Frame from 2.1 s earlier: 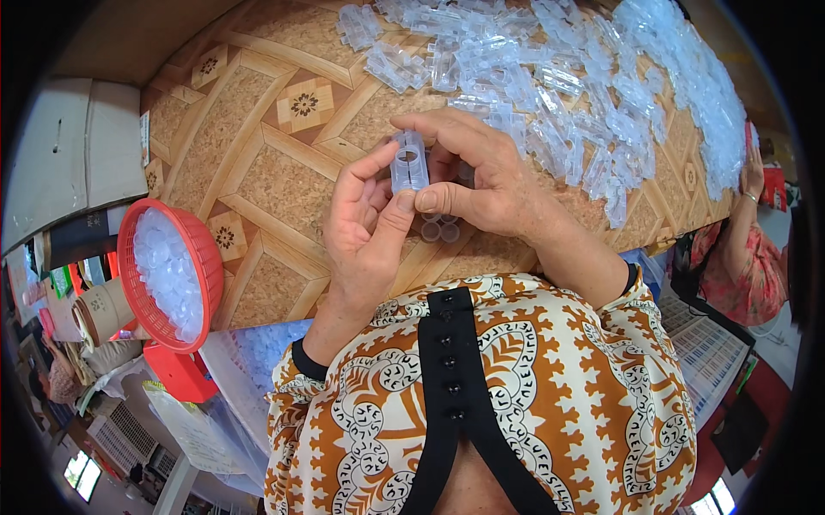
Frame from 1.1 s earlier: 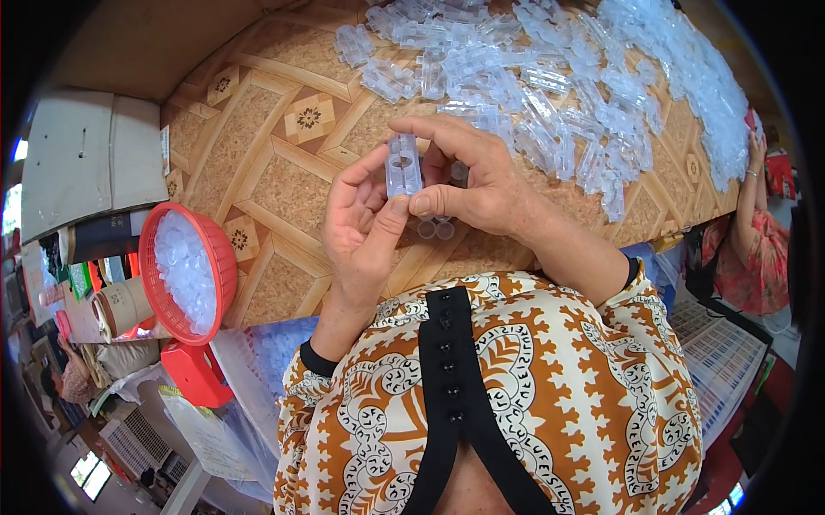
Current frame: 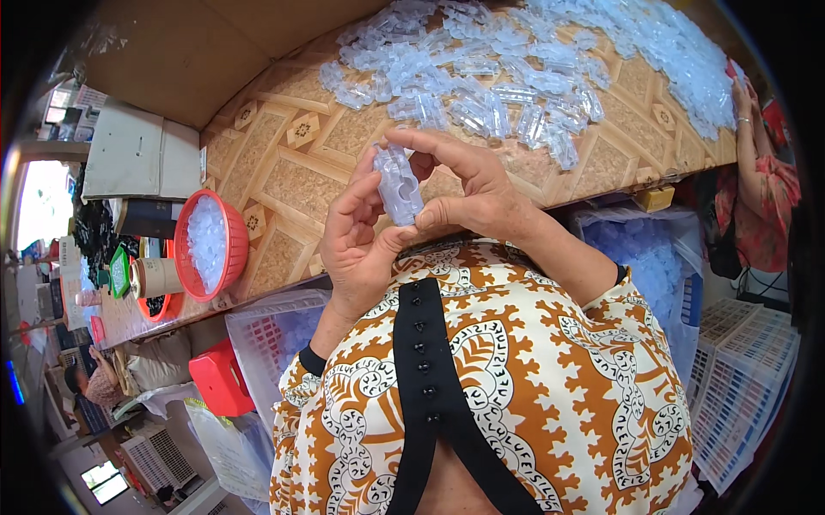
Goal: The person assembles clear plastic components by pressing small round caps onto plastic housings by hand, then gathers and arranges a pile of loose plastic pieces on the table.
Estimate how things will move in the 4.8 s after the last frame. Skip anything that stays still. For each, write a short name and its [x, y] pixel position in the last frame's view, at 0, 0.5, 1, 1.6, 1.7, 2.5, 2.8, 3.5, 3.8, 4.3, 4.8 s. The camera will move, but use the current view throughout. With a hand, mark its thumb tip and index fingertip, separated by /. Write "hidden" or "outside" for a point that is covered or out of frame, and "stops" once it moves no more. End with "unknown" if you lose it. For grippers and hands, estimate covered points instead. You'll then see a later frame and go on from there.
clear plastic housing: [398, 184] [397, 194] [382, 196] [386, 194] [389, 194] [398, 182] [375, 200] [382, 201] [388, 206] [408, 217] [408, 223]
small round clear cap: hidden hidden hidden hidden hidden hidden hidden [413, 166] [400, 185] [404, 192] [410, 203]
left hand: [412, 229]/[375, 172] [414, 236]/[375, 182] [399, 236]/[364, 184] [404, 233]/[370, 181] [407, 232]/[370, 179] [403, 212]/[384, 164] [394, 208]/[374, 178] [378, 203]/[371, 184] [381, 201]/[383, 184] [404, 210]/[403, 192] [405, 215]/[405, 201]
right hand: [417, 220]/[393, 137] [419, 240]/[392, 148] [401, 237]/[376, 155] [408, 240]/[380, 148] [413, 239]/[384, 147] [407, 217]/[395, 153] [402, 195]/[393, 173] [430, 167]/[421, 161] [424, 182]/[402, 183] [417, 197]/[413, 185] [411, 210]/[411, 199]

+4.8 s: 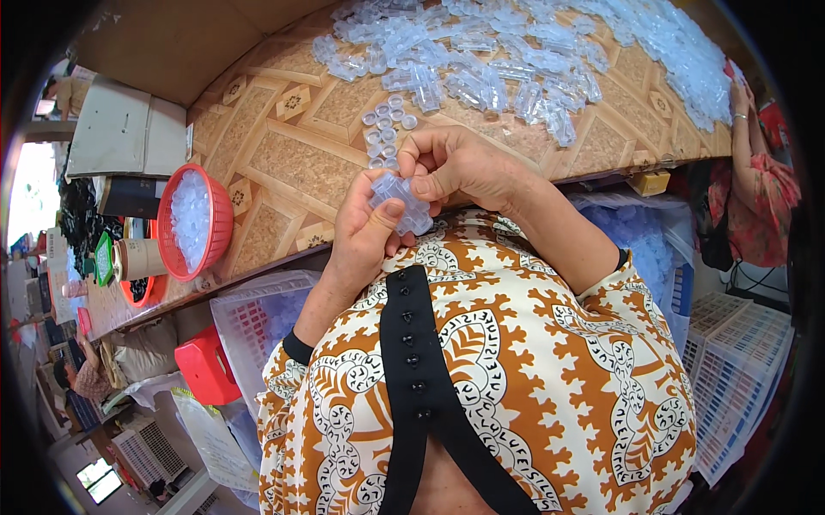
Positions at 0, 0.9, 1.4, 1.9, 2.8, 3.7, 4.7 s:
left hand: [398, 194]/[398, 180] [397, 205]/[407, 178] [374, 168]/[402, 162] [387, 181]/[404, 172] [399, 189]/[395, 170] [408, 184]/[381, 124] [357, 132]/[351, 103]
right hand: [405, 189]/[406, 178] [417, 204]/[378, 167] [405, 169]/[398, 153] [411, 185]/[399, 160] [401, 187]/[377, 159] [428, 132]/[414, 110] [459, 115]/[448, 103]

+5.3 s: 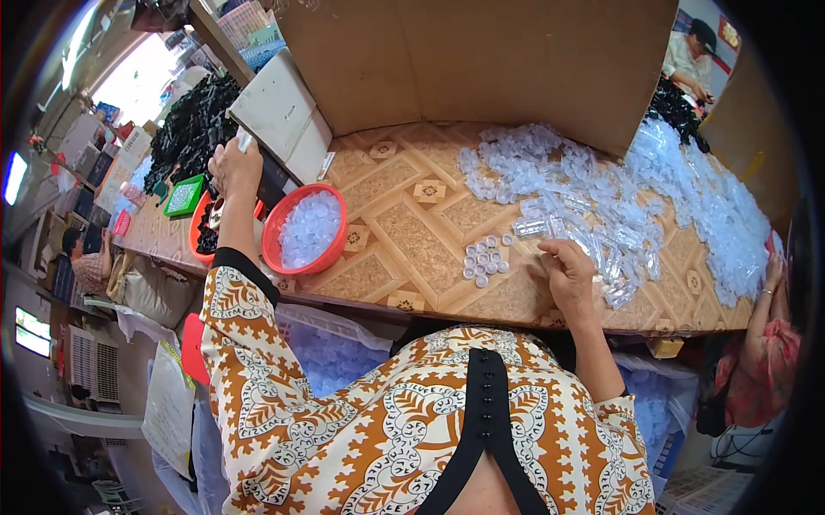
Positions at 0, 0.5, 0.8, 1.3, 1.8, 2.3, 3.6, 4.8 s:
white tissue: [244, 139] [322, 158] [518, 334] hidden hidden hidden hidden hidden
pile of clear plastic housings: [567, 196] [567, 196] [567, 196] [567, 196] [567, 196] [567, 196] [567, 196] [565, 214]
left hand: [252, 144]/[240, 141] [307, 150]/[313, 152] [490, 323]/[491, 307] [611, 329]/[599, 308] [461, 316]/[467, 289] [455, 340]/[474, 311] [227, 143]/[228, 145] [528, 155]/[503, 133]
right hand: [548, 257]/[545, 248] [547, 235]/[553, 203] [553, 349]/[541, 306] [624, 430]/[600, 446] [573, 393]/[561, 388] [595, 383]/[598, 367] [531, 264]/[523, 243] [591, 176]/[602, 169]

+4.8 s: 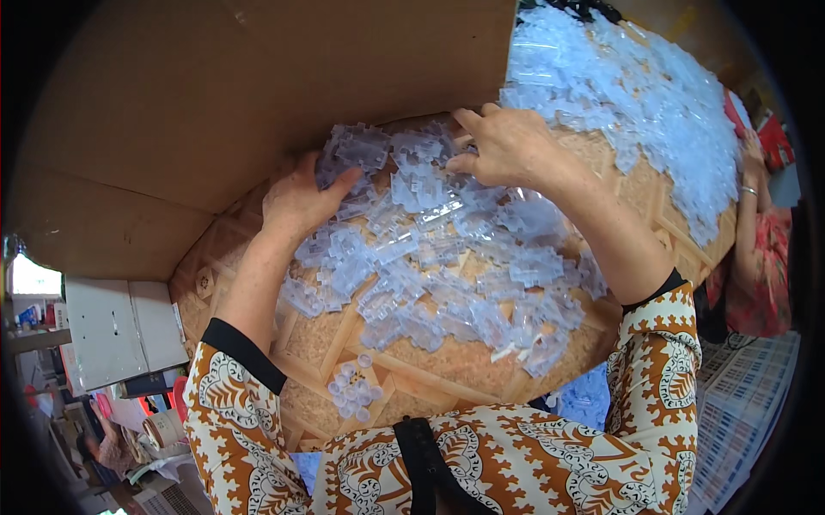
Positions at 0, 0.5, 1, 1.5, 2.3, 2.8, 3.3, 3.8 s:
pile of clear plastic housings: [436, 245] [455, 257] [470, 260] [506, 238] stops
bunch of clear plastic housings: [541, 64] [541, 64] [541, 64] [549, 69] [561, 80] [553, 121] [448, 169] hidden
left hand: [354, 173]/[313, 150] [436, 186]/[437, 144] [332, 244]/[295, 210] [487, 179]/[486, 132] [521, 149]/[477, 111] [524, 142]/[502, 91] [437, 220]/[439, 151] [497, 160]/[498, 126]
right hand: [457, 154]/[472, 124] [481, 193]/[467, 154] [513, 341]/[515, 281] [562, 42]/[584, 15] [572, 33]/[577, 17] [562, 71]/[559, 77] [496, 227]/[497, 142] [533, 50]/[550, 21]

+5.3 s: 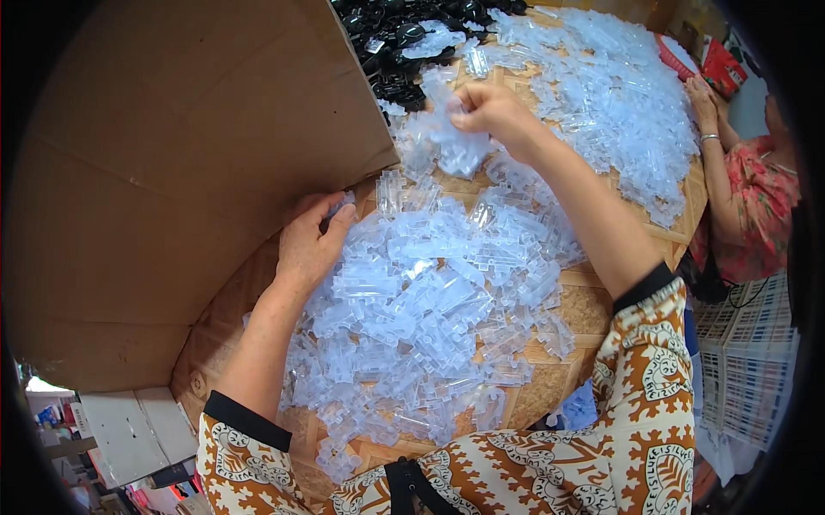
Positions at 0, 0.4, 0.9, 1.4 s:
handful of clear plastic housings: [450, 129] [417, 239] hidden hidden
left hand: [347, 210]/[336, 198] [348, 229]/[343, 205] [379, 273]/[366, 227] [300, 267]/[293, 251]
right hand: [449, 124]/[443, 115] [434, 175]/[411, 159] [437, 186]/[410, 176] [425, 39]/[426, 18]

